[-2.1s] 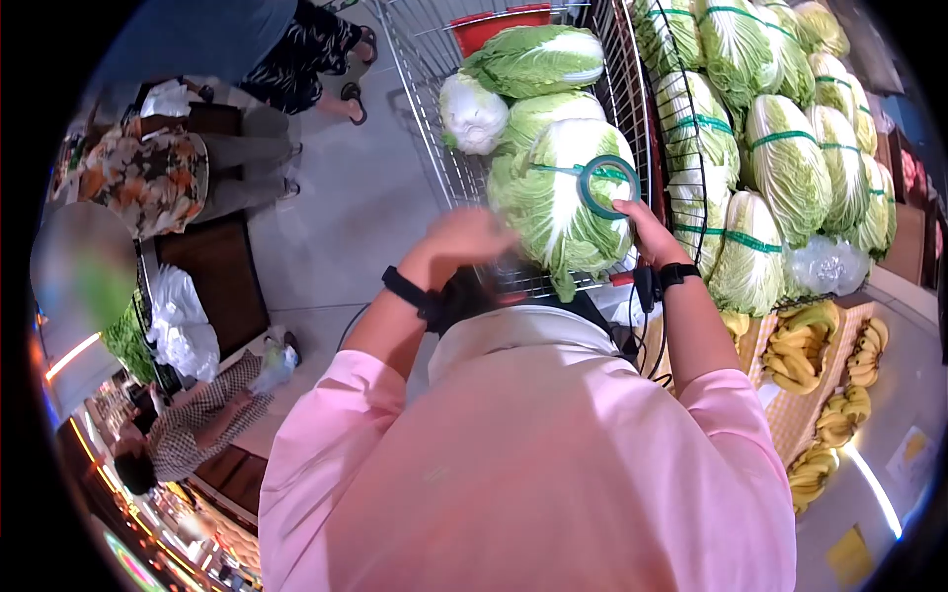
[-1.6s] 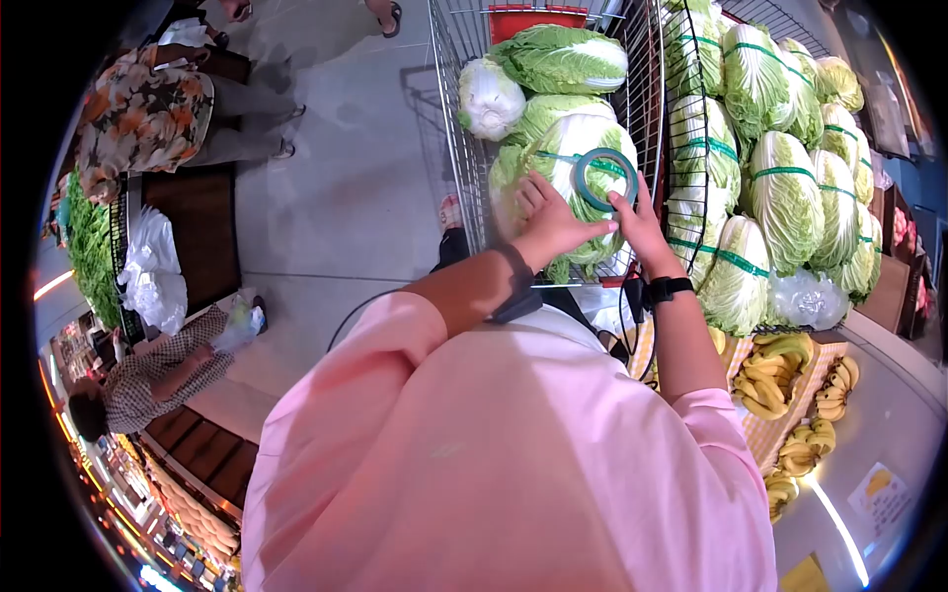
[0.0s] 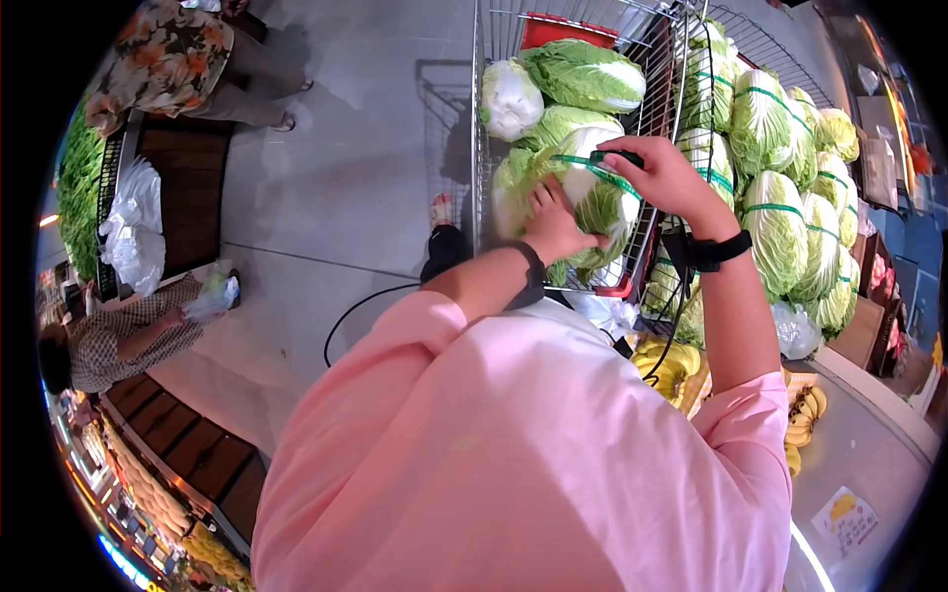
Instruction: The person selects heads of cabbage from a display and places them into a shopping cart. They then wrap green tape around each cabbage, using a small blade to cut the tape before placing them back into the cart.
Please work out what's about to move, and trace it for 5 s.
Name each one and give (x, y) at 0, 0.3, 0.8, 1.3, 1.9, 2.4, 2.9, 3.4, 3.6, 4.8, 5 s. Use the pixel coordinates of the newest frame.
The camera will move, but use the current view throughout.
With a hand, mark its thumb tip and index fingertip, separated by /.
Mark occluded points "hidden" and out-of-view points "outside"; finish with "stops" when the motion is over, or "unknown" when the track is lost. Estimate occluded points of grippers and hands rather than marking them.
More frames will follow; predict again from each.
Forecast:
napa cabbage with green tape band: (581, 195) (583, 194) (589, 190) (580, 193) (585, 190) (582, 191) (578, 192) (571, 190) (572, 190) (566, 179) (564, 179)
roll of green tape: (618, 158) (656, 181) (662, 202) (668, 207) (676, 214) (664, 224) (655, 217) (649, 209) (649, 210) (643, 195) (634, 194)
left hand: (603, 246)/(544, 174) (603, 244)/(547, 173) (602, 236)/(545, 168) (596, 236)/(544, 170) (597, 236)/(541, 171) (591, 235)/(539, 167) (588, 232)/(538, 166) (582, 188)/(548, 160) (598, 182)/(573, 166) (589, 156)/(562, 150) (586, 157)/(560, 153)
right hand: (610, 163)/(604, 151) (649, 181)/(645, 173) (654, 204)/(651, 202) (654, 203)/(650, 214) (655, 193)/(653, 199) (647, 202)/(641, 209) (635, 198)/(652, 214) (629, 187)/(642, 193) (628, 189)/(646, 204) (631, 176)/(640, 181) (622, 177)/(634, 184)

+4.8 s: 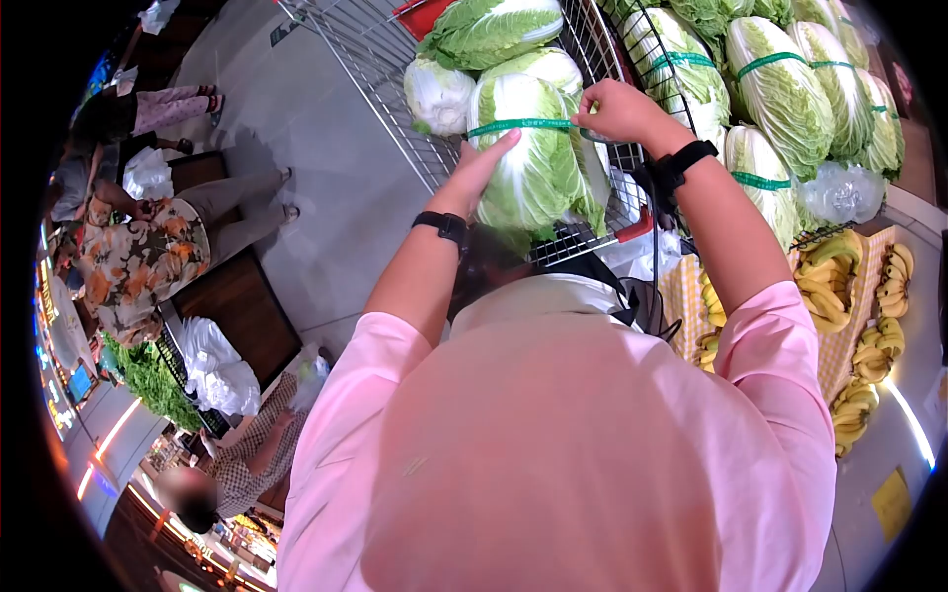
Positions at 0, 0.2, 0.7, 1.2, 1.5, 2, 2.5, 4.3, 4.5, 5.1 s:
napa cabbage with green tape band: (523, 154) (522, 155) (515, 154) (512, 160) (516, 161) (550, 165) (577, 151) (584, 159) stops
roll of green tape: (601, 133) (593, 135) (579, 138) (577, 141) (575, 143) (617, 136) (642, 124) hidden hidden hidden
left hand: (515, 132)/(498, 132) (515, 134)/(499, 134) (504, 136)/(496, 137) (481, 135)/(477, 141) (471, 130)/(499, 140) (492, 128)/(530, 140) (521, 108)/(565, 125) (485, 390)/(481, 384) unknown
right hand: (575, 122)/(592, 118) (569, 126)/(589, 122) (553, 129)/(577, 133) (539, 128)/(554, 128) (541, 132)/(559, 142) (577, 127)/(610, 141) (588, 106)/(623, 124) (653, 99)/(639, 67) unknown

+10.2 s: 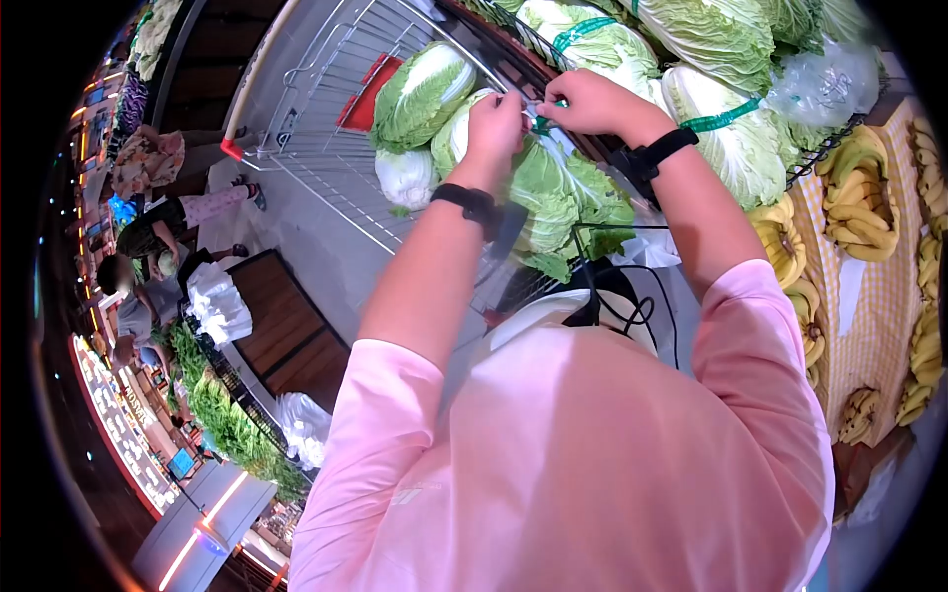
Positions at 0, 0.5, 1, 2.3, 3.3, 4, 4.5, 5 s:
roll of green tape: (568, 120) (567, 117) (572, 121) hidden hidden (596, 134) (595, 140) (602, 132)
small knife with dark handle: (526, 112) (505, 112) (511, 117) (534, 131) (498, 116) (515, 122) stops
left hand: (516, 96)/(524, 104) (511, 104)/(513, 116) (523, 115)/(513, 122) (547, 137)/(532, 145) (514, 114)/(513, 124) (531, 123)/(523, 132) stops
right hand: (540, 112)/(556, 110) (543, 106)/(559, 106) (548, 109)/(556, 104) (549, 116)/(559, 114) (552, 118)/(558, 114) (559, 121)/(563, 122) stops

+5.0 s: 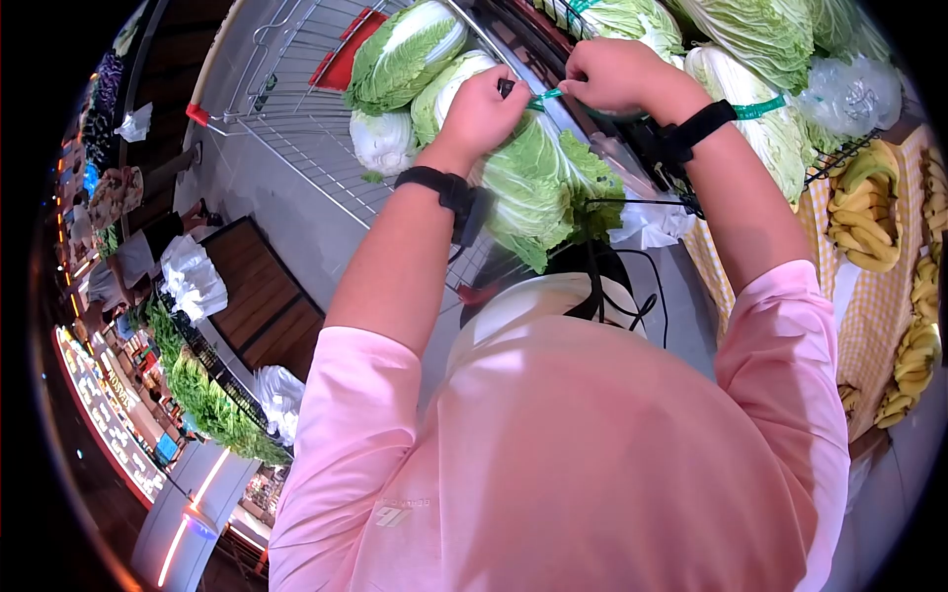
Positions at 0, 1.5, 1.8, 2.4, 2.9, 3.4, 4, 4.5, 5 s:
roll of green tape: (616, 107) (615, 107) (603, 123) (575, 144) (545, 101) (630, 148) (518, 288) (422, 325) (424, 249)
small knife with dark handle: (507, 87) (509, 91) (520, 94) hidden hidden hidden (445, 264) (399, 363) (409, 262)
left hand: (528, 86)/(516, 98) (530, 89)/(516, 100) (538, 93)/(517, 101) (540, 98)/(520, 101) (546, 116)/(540, 108) (456, 51)/(469, 71) (401, 248)/(450, 267) (350, 331)/(385, 350) (366, 222)/(393, 234)
right hand: (570, 87)/(580, 82) (568, 86)/(583, 85) (563, 100)/(570, 102) (548, 112)/(552, 117) (518, 77)/(514, 83) (598, 138)/(605, 124) (489, 279)/(413, 125) (519, 104)/(501, 54) (526, 101)/(543, 77)

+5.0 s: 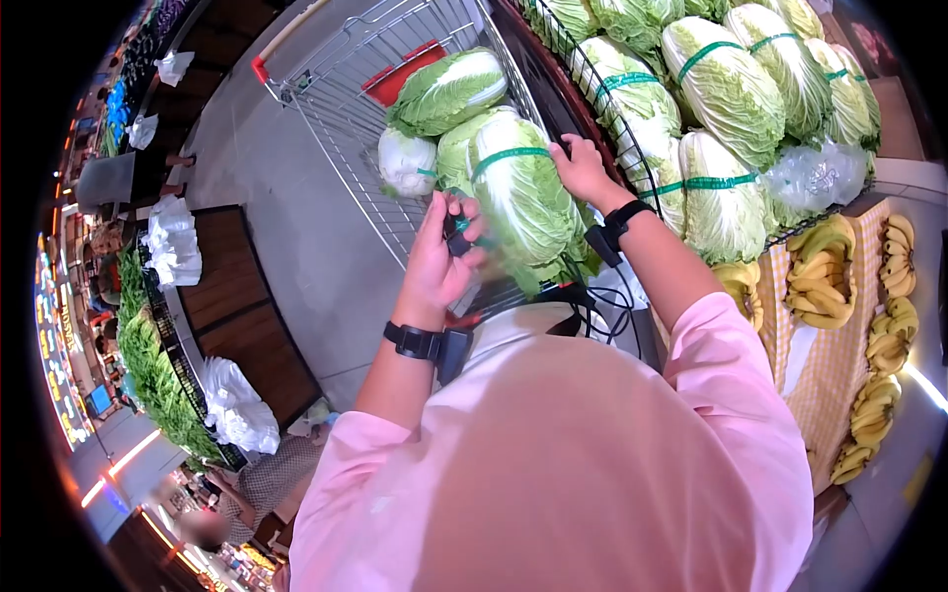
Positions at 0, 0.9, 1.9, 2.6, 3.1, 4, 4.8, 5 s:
napa cabbage with green tape band: (523, 189) (523, 189) (483, 198) (508, 200) (509, 204) (693, 82) (670, 97) (670, 97)
roll of green tape: (471, 229) (444, 207) hidden hidden hidden hidden hidden hidden
small knife with dark handle: (455, 237) hidden hidden hidden hidden hidden (499, 203) (444, 254)
left hand: (430, 194)/(450, 209) (461, 167)/(470, 180) (459, 194)/(468, 194) (462, 190)/(481, 187) (460, 199)/(481, 195) (605, 65)/(613, 76) (477, 162)/(498, 182) (417, 217)/(436, 233)
right hand: (555, 152)/(570, 138) (563, 141)/(568, 150) (489, 170)/(516, 169) (532, 167)/(518, 183) (517, 198)/(512, 174) (724, 64)/(721, 55) (669, 202)/(675, 146) (606, 242)/(583, 215)

